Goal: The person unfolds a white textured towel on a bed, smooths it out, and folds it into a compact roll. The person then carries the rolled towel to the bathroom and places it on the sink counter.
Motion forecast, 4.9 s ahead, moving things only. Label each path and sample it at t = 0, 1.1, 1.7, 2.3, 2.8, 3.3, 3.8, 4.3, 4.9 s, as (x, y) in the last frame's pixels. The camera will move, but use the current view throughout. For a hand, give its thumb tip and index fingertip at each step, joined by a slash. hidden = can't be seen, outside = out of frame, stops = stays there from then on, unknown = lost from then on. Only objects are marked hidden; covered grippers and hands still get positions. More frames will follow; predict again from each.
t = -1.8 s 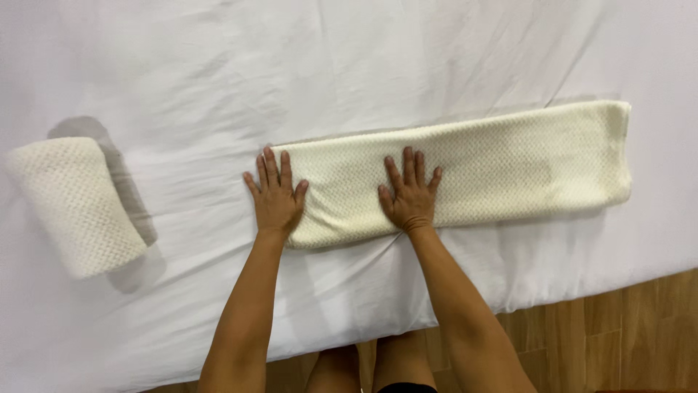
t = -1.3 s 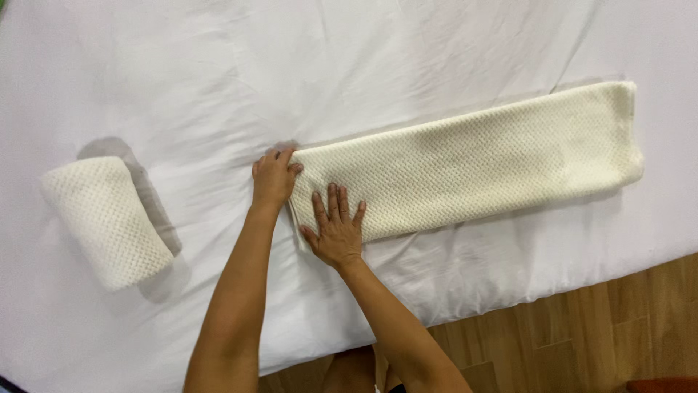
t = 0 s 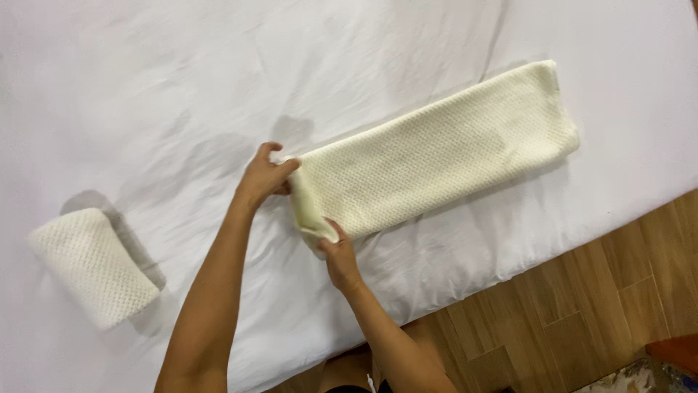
white textured towel: (434, 153) (439, 151) (439, 152) (438, 147) (445, 151) (452, 141) (448, 136) stops
left hand: (296, 163)/(277, 150) (276, 189)/(311, 165) (294, 186)/(316, 173) (312, 167)/(318, 152) (330, 158)/(320, 146) (345, 155)/(323, 138) (343, 144)/(323, 130) (310, 161)/(337, 145) (344, 144)/(351, 136)
right hand: (316, 243)/(316, 219) (301, 236)/(329, 203) (316, 237)/(325, 201) (338, 233)/(332, 203) (343, 225)/(339, 204) (350, 216)/(358, 198) (345, 211)/(352, 187) (345, 215)/(354, 190) (364, 207)/(378, 185)

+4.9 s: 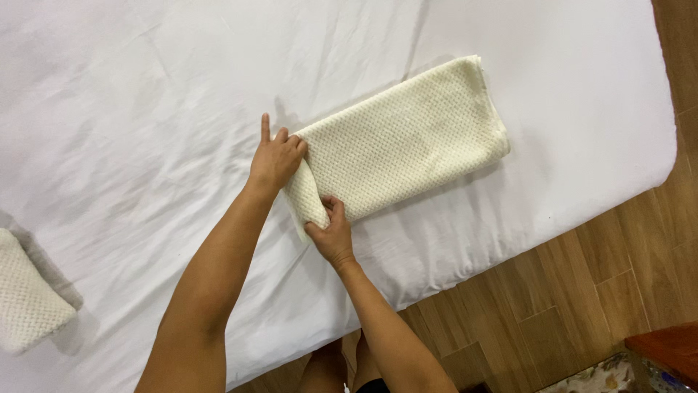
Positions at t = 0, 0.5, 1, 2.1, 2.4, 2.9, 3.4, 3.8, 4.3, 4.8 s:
white textured towel: (395, 142) (394, 143) (407, 142) (397, 140) (396, 140) (392, 142) (392, 143) (374, 150) (348, 190) (354, 191)
left hand: (289, 157)/(297, 149) (275, 175)/(295, 157) (313, 170)/(327, 155) (315, 160)/(328, 151) (317, 163)/(333, 147) (321, 161)/(336, 141) (319, 156)/(338, 141) (303, 195)/(316, 183) (339, 272)/(337, 245) (347, 272)/(345, 241)
right hand: (307, 222)/(323, 198) (318, 223)/(319, 204) (328, 222)/(346, 198) (328, 222)/(341, 184) (339, 216)/(348, 183) (329, 219)/(347, 186) (334, 217)/(353, 186) (354, 239)/(349, 204) (386, 200)/(392, 180) (386, 135)/(399, 108)

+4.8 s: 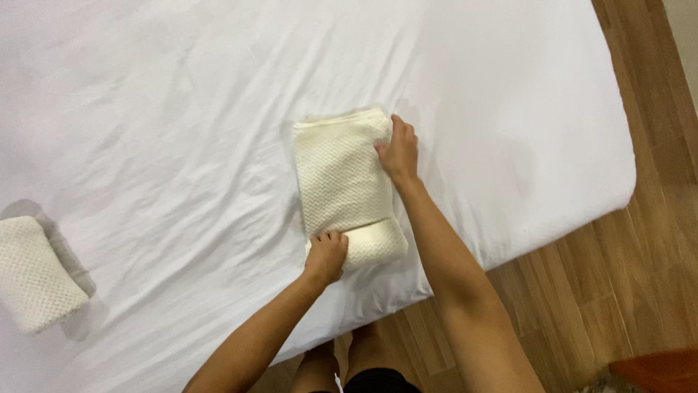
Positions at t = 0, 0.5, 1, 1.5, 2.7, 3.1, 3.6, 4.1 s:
white textured towel: (347, 191) (345, 184) (344, 181) (344, 177) (341, 167) (340, 166) (349, 167) (343, 164)
left hand: (338, 269)/(337, 239) (332, 260)/(338, 233) (336, 259)/(326, 226) (319, 241)/(336, 212) (316, 226)/(329, 191) (318, 223)/(330, 188) (339, 130)/(329, 106) (362, 117)/(349, 102)
right hand: (377, 139)/(389, 115) (375, 260)/(368, 230) (370, 252)/(370, 221) (357, 248)/(369, 217) (363, 223)/(358, 189) (368, 206)/(357, 187) (369, 204)/(355, 181) (363, 204)/(353, 184)

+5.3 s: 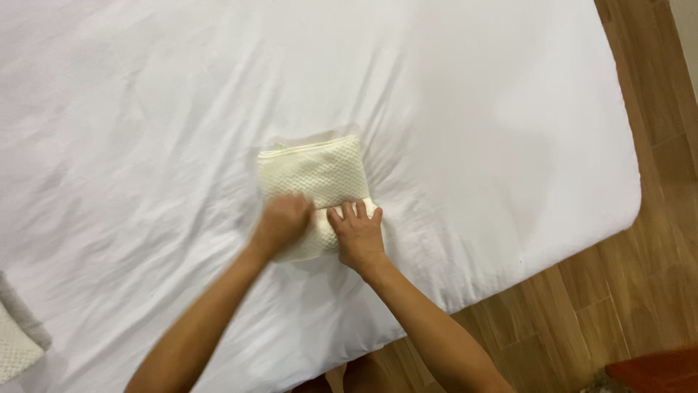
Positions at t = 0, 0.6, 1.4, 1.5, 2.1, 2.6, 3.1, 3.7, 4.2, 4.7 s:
white textured towel: (318, 196) (317, 192) (312, 192) (312, 189) (304, 187) (286, 189) (102, 300) outside outside hidden
left hand: (318, 210)/(310, 206) (303, 242)/(309, 208) (295, 216)/(301, 187) (288, 224)/(302, 186) (290, 225)/(269, 180) (266, 207)/(279, 192) (24, 331)/(137, 243) outside outside unknown
right hand: (351, 241)/(332, 211) (344, 240)/(320, 211) (335, 230)/(316, 187) (333, 229)/(318, 190) (330, 197)/(312, 170) (303, 223)/(310, 184) outside/(145, 290) outside unknown

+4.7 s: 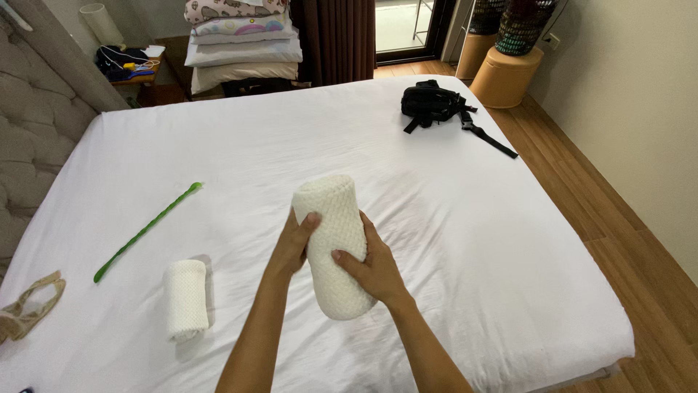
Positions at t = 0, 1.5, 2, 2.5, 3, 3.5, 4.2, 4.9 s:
white textured towel: (336, 246) (434, 264) (521, 319) outside outside outside hidden hidden
left hand: (320, 211)/(309, 191) (442, 231)/(427, 192) (547, 302)/(542, 248) outside outside outside unknown
right hand: (333, 251)/(356, 211) (433, 257)/(464, 201) (540, 310)/(572, 269) outside outside outside unknown

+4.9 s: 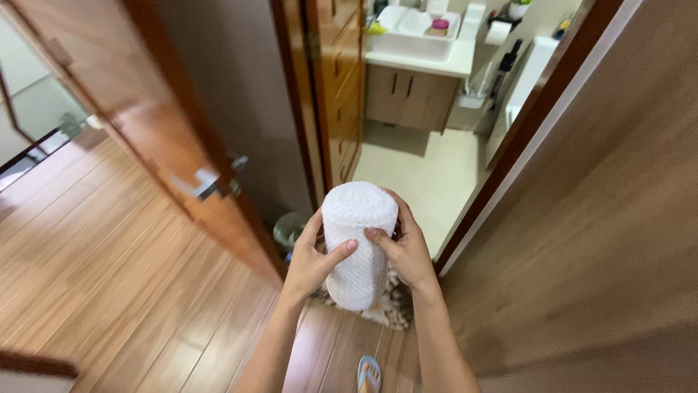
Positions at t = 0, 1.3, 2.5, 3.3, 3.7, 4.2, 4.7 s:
white textured towel: (358, 246) (424, 167) (423, 121) (446, 53) (442, 47) (434, 58) (425, 66)
left hand: (358, 242)/(334, 200) (421, 166)/(418, 142) (420, 116)/(421, 108) (445, 48)/(438, 42) (443, 40)/(432, 37) (436, 56)/(424, 50) (433, 79)/(414, 74)
right hand: (363, 228)/(379, 191) (432, 161)/(452, 139) (427, 113)/(441, 104) (450, 48)/(455, 40) (446, 45)/(449, 36) (437, 57)/(438, 49) (429, 60)/(430, 53)

